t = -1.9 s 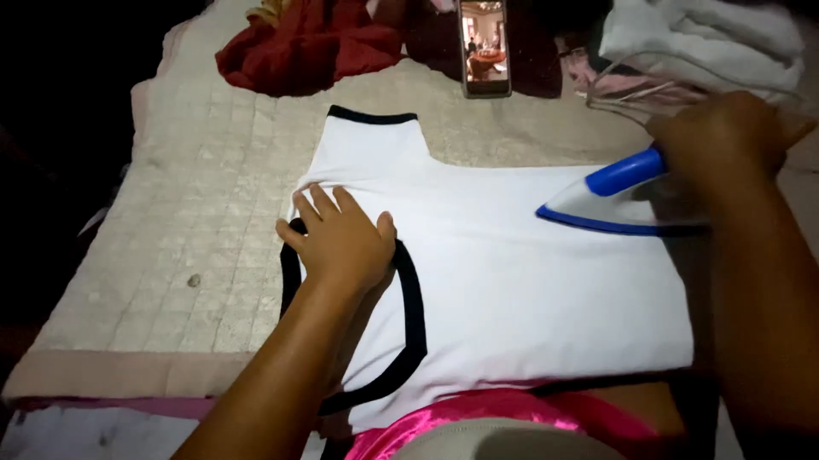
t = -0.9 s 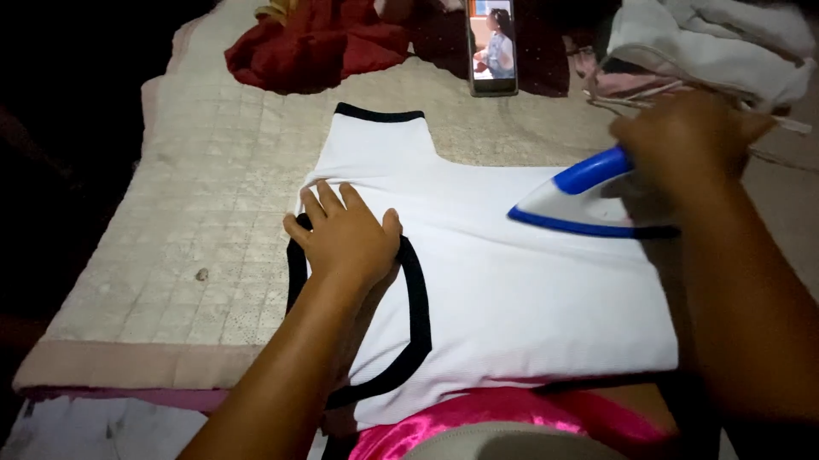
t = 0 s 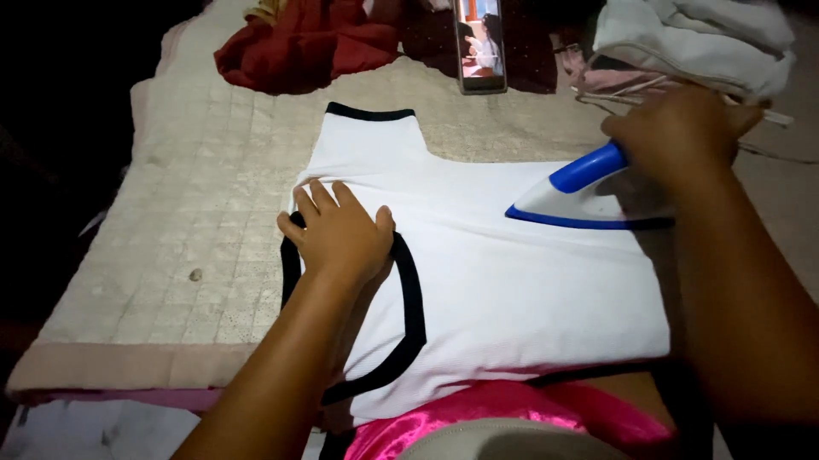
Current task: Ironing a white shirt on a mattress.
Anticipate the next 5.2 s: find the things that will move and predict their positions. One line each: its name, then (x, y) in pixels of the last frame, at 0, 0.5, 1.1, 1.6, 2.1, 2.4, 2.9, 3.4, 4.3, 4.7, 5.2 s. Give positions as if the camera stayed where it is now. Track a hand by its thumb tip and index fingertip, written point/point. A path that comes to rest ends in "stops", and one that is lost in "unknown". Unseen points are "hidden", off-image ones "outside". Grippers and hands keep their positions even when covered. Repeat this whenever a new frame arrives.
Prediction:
blue and white clothes iron: (599, 189) (609, 187) (600, 187) (611, 178) (612, 181) (629, 178) (624, 182) (627, 185) (659, 220) (720, 246) (712, 221)
left hand: (385, 213)/(331, 184) (384, 215)/(332, 186) (384, 215)/(332, 186) (384, 216)/(333, 186) (385, 216)/(332, 185) (385, 215)/(333, 186) (385, 216)/(333, 186) (385, 217)/(333, 186) (481, 256)/(473, 245) (626, 271)/(602, 228) (648, 299)/(641, 250)
right hand: (621, 129)/(643, 136) (626, 128)/(645, 136) (607, 168)/(632, 143) (602, 124)/(632, 129) (627, 116)/(649, 134) (618, 123)/(645, 128) (638, 118)/(683, 119) (639, 122)/(687, 123) (673, 135)/(705, 139) (731, 231)/(727, 203) (711, 171)/(728, 137)

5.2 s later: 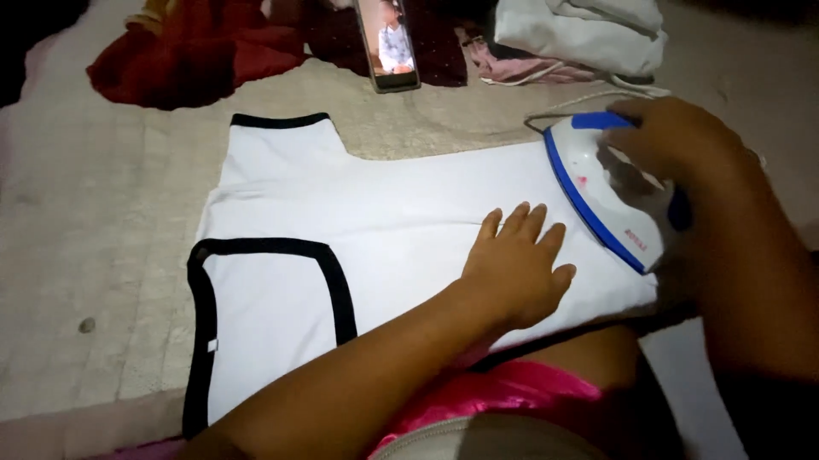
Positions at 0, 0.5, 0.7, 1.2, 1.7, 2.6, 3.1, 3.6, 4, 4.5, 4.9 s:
blue and white clothes iron: (614, 189) (614, 188) (622, 211) (606, 203) (589, 196) (575, 187) (573, 189) (561, 194) (546, 195) (503, 192) (472, 196)
left hand: (568, 270)/(557, 225) (569, 271)/(562, 227) (565, 270)/(559, 227) (563, 272)/(557, 229) (561, 272)/(555, 228) (559, 272)/(554, 229) (558, 289)/(557, 239) (530, 302)/(539, 294) (532, 309)/(535, 303) (535, 321)/(535, 301) (533, 318)/(534, 301)
right hand: (608, 144)/(618, 111) (611, 143)/(622, 111) (613, 158)/(619, 127) (599, 156)/(606, 126) (577, 160)/(577, 129) (568, 152)/(572, 121) (566, 163)/(550, 128) (562, 174)/(542, 142) (539, 178)/(520, 147) (488, 178)/(472, 138) (454, 181)/(437, 145)

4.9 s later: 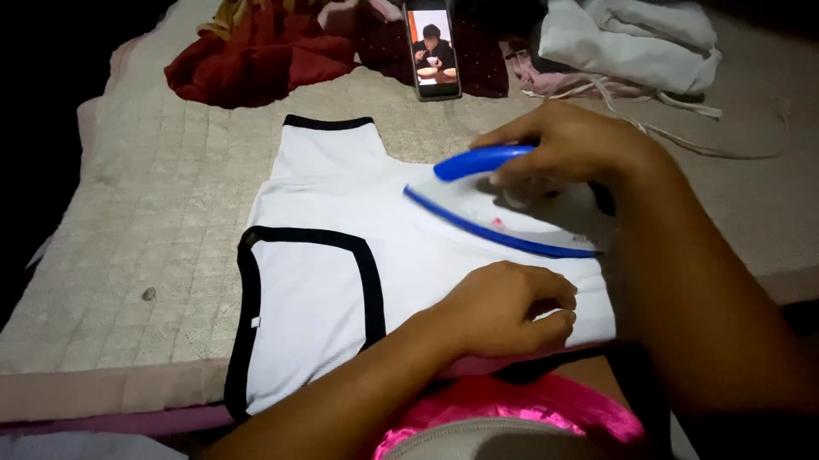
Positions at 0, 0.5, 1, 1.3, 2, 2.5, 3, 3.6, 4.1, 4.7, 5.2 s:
blue and white clothes iron: (509, 202) (495, 209) (490, 202) (485, 206) (481, 210) (478, 205) (477, 197) (476, 207) (475, 205) (469, 198) (466, 198)
right hand: (494, 186)/(478, 151) (479, 197)/(460, 162) (475, 188)/(458, 150) (473, 189)/(450, 156) (466, 198)/(445, 164) (462, 194)/(444, 154) (458, 183)/(447, 140) (459, 193)/(442, 156) (458, 192)/(440, 155) (453, 179)/(443, 139) (447, 179)/(442, 137)

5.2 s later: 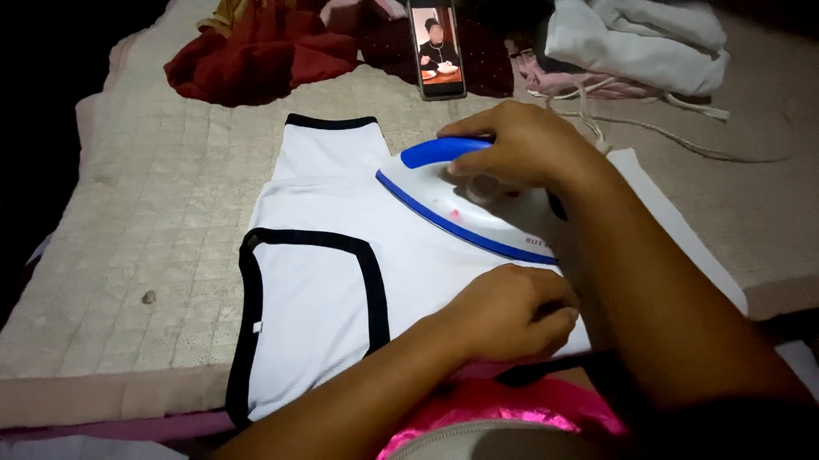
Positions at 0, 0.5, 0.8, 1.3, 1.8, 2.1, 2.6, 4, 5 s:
blue and white clothes iron: (471, 199) (468, 200) (465, 198) (458, 202) (454, 210) (449, 201) (411, 204) (396, 165) (388, 184)
left hand: (568, 320)/(570, 314) (567, 321)/(568, 314) (568, 319)/(566, 313) (568, 320)/(560, 315) (567, 319)/(560, 315) (562, 321)/(550, 318) (560, 328)/(568, 309) (540, 314)/(556, 294) (532, 310)/(546, 300)
right hand: (451, 180)/(446, 137) (452, 186)/(444, 143) (446, 178)/(441, 136) (439, 184)/(435, 141) (440, 196)/(421, 157) (428, 183)/(428, 139) (387, 185)/(376, 142) (376, 129)/(371, 85) (366, 157)/(346, 120)

